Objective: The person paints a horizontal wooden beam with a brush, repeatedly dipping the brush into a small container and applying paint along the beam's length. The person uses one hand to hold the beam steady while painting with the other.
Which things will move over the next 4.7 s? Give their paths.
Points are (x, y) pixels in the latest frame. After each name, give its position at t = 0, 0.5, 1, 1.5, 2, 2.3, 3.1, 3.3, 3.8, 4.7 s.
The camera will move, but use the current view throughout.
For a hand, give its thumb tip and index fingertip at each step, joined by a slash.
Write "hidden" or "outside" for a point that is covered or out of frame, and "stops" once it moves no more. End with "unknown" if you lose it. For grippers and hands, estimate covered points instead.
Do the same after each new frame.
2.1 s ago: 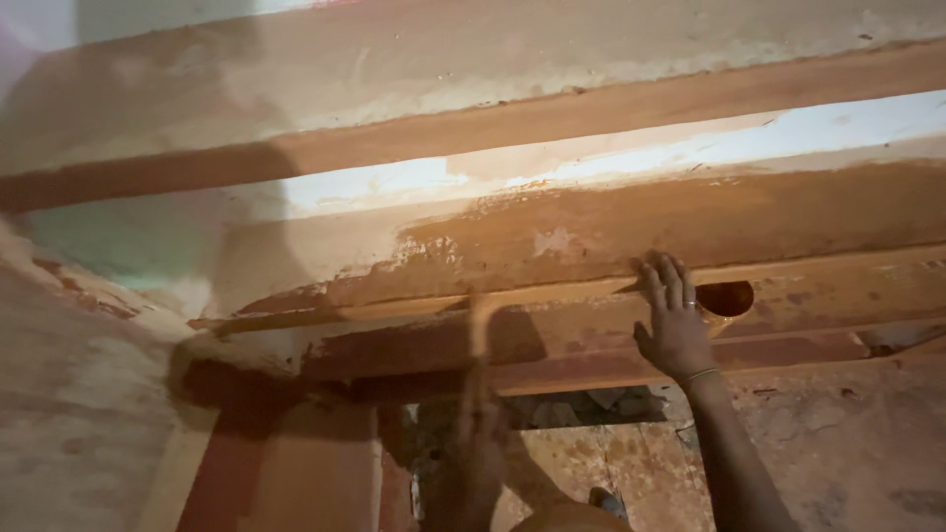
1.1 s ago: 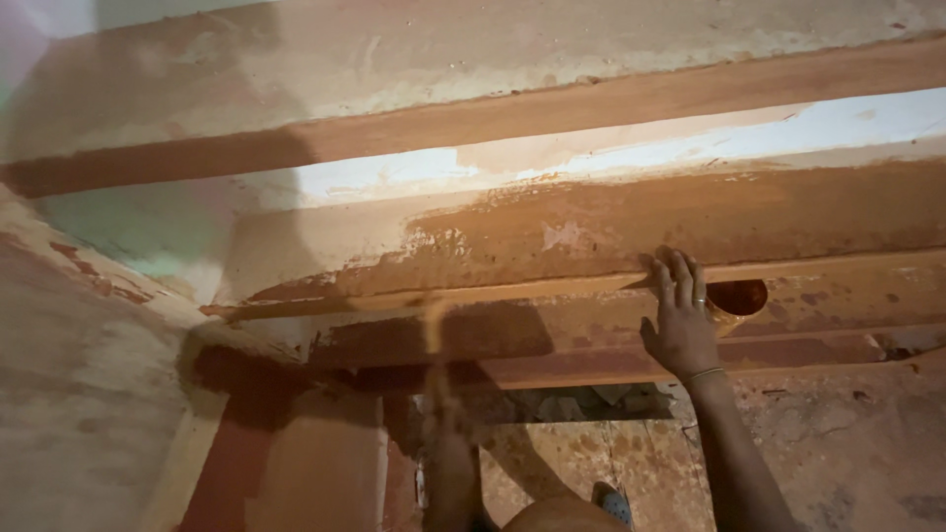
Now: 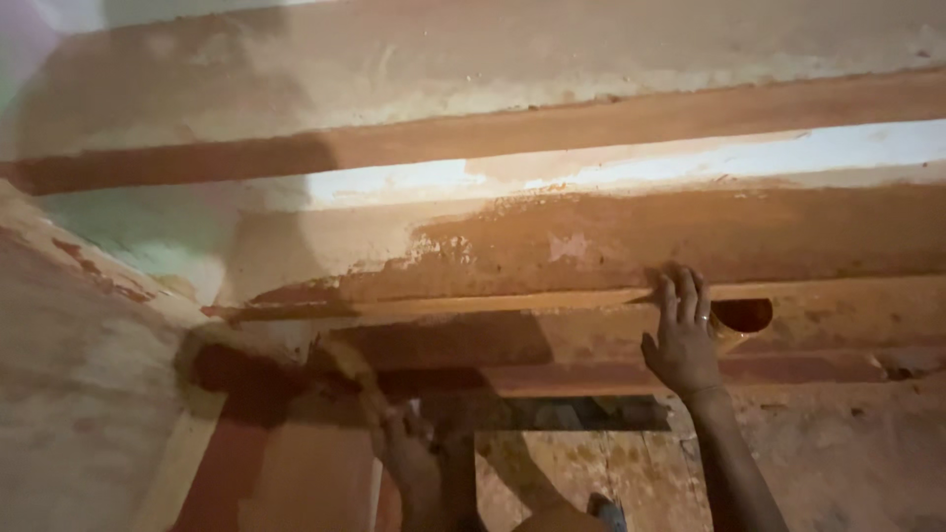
wooden-handled paintbrush: (359, 375) (542, 352) (398, 348) (509, 333) (432, 332) (599, 362) (498, 337) (595, 353) (385, 360) (367, 378)
left hand: (386, 400)/(368, 376) (535, 405)/(525, 373) (424, 388)/(398, 368) (505, 398)/(495, 368) (459, 384)/(440, 359) (573, 412)/(570, 380) (521, 393)/(499, 378) (572, 402)/(571, 371) (414, 389)/(396, 366) (404, 396)/(376, 377)

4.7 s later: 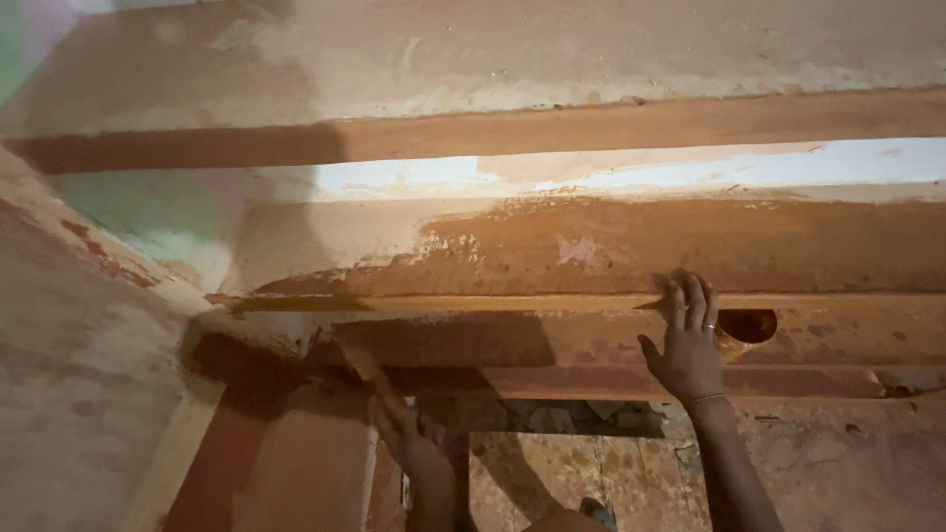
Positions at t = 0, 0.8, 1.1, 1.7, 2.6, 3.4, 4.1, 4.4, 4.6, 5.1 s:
wooden-handled paintbrush: (368, 372) (454, 328) (371, 360) (531, 337) (530, 348) (529, 333) (376, 355) (496, 338) (559, 353) (400, 346)
left hand: (404, 392)/(376, 372) (460, 391)/(442, 361) (408, 386)/(379, 359) (525, 389)/(518, 366) (529, 398)/(524, 376) (539, 379)/(527, 360) (412, 387)/(389, 367) (518, 391)/(507, 364) (544, 409)/(538, 374) (416, 379)/(398, 355)
right hand: (640, 334)/(675, 276) (641, 334)/(674, 276) (636, 334)/(674, 276) (640, 334)/(674, 275) (632, 321)/(658, 270) (626, 326)/(656, 274) (623, 339)/(655, 280) (628, 319)/(650, 275) (635, 320)/(652, 280) (627, 324)/(650, 284)

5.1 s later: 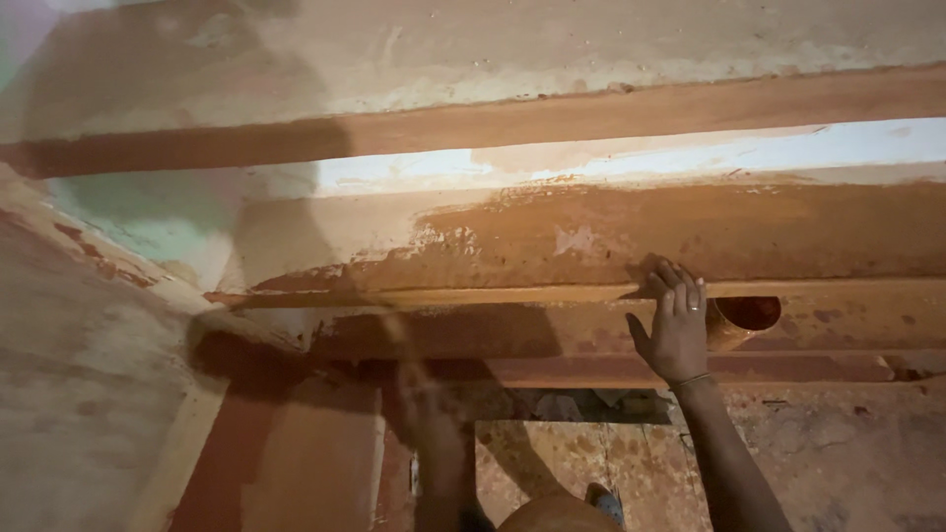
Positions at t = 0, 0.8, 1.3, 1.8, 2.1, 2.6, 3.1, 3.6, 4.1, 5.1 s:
wooden-handled paintbrush: (401, 340) (428, 336) (533, 338) (411, 335) (434, 336) (533, 329) (413, 338) (516, 326) (396, 339) (618, 350)
left hand: (417, 372)/(399, 349) (427, 385)/(425, 358) (540, 387)/(531, 366) (422, 382)/(402, 357) (449, 369)/(440, 349) (523, 379)/(524, 362) (440, 374)/(420, 352) (517, 379)/(514, 362) (429, 376)/(421, 358) (582, 422)/(598, 390)
right hand: (628, 313)/(651, 273) (626, 312)/(651, 270) (626, 311)/(651, 269) (625, 312)/(652, 266) (623, 312)/(650, 268) (628, 315)/(656, 267) (629, 314)/(652, 266) (632, 312)/(654, 264) (628, 313)/(653, 265) (622, 397)/(620, 374)

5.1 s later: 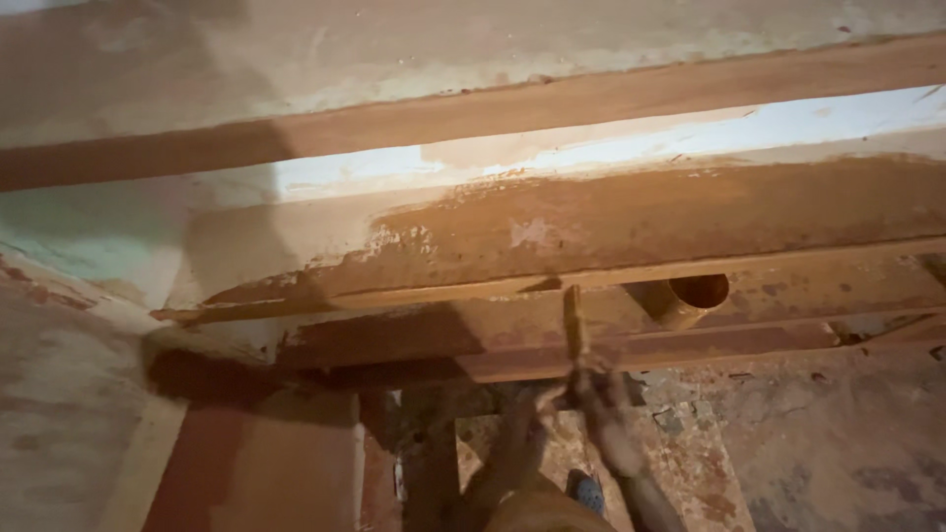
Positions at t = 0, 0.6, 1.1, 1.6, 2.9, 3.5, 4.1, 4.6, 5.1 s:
wooden-handled paintbrush: (576, 337) (627, 314) (741, 322) (583, 316) (743, 310) (606, 330) (770, 308) (660, 300) (668, 290)
left hand: (546, 411)/(560, 378) (523, 264)/(485, 211) (507, 262)/(474, 219) (501, 258)/(471, 222) (560, 300)/(530, 226) (555, 302)/(530, 224) (553, 307)/(529, 228) stops
right hand: (583, 383)/(580, 361) (613, 351)/(604, 332) (752, 359)/(748, 337) (591, 354)/(579, 336) (772, 337)/(760, 309) (641, 340)/(624, 329) (772, 336)/(761, 305) (694, 331)/(675, 298) (686, 338)/(663, 303)

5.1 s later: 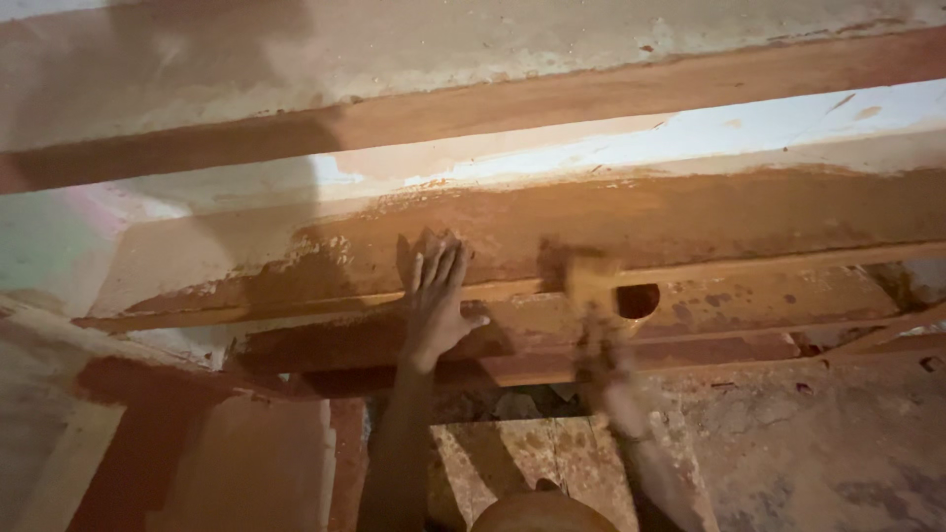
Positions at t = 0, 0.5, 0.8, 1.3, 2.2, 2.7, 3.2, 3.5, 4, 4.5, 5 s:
wooden-handled paintbrush: (593, 300) (633, 315) (676, 312) (624, 320) (656, 321) (555, 333) (676, 334) (554, 335) (718, 316) (581, 327) (811, 312)
left hand: (491, 319)/(464, 240) (490, 319)/(462, 240) (490, 319)/(463, 239) (491, 318)/(463, 237) (484, 322)/(460, 246) (491, 323)/(471, 251) (502, 328)/(487, 256) (504, 327)/(488, 255) (490, 314)/(466, 248) (488, 307)/(450, 236) (493, 302)/(456, 232)
right hand: (609, 348)/(589, 313) (657, 348)/(643, 321) (649, 346)/(661, 308) (647, 349)/(632, 318) (677, 359)/(665, 337) (571, 368)/(565, 344) (677, 368)/(672, 350) (572, 370)/(562, 351) (740, 346)/(728, 330) (597, 363)/(585, 330) (780, 339)/(768, 321)

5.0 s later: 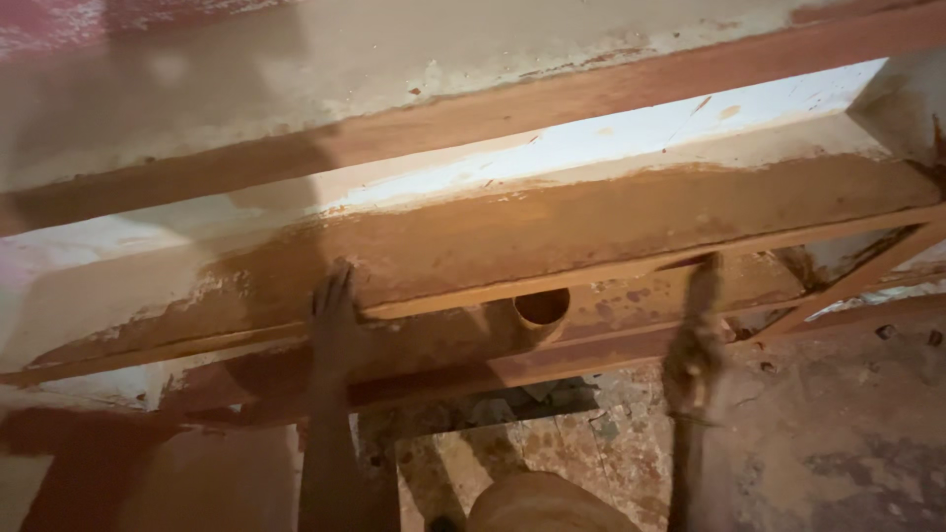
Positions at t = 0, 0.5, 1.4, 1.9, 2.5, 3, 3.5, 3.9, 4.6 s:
wooden-handled paintbrush: (701, 303) (567, 314) (597, 314) (501, 337) (655, 313) (559, 332) (478, 346) (648, 342) (559, 332)
left hand: (409, 319)/(362, 255) (403, 320)/(352, 256) (407, 319)/(347, 256) (405, 323)/(351, 259) (407, 322)/(367, 263) (412, 338)/(377, 271) (413, 341)/(381, 273) (419, 342)/(384, 270) (422, 344)/(388, 269)
right hand: (677, 330)/(665, 315) (588, 355)/(576, 335) (622, 345)/(608, 326) (525, 368)/(513, 357) (642, 334)/(632, 321) (570, 364)/(568, 336) (493, 384)/(491, 352) (638, 346)/(642, 354) (565, 357)/(552, 349)

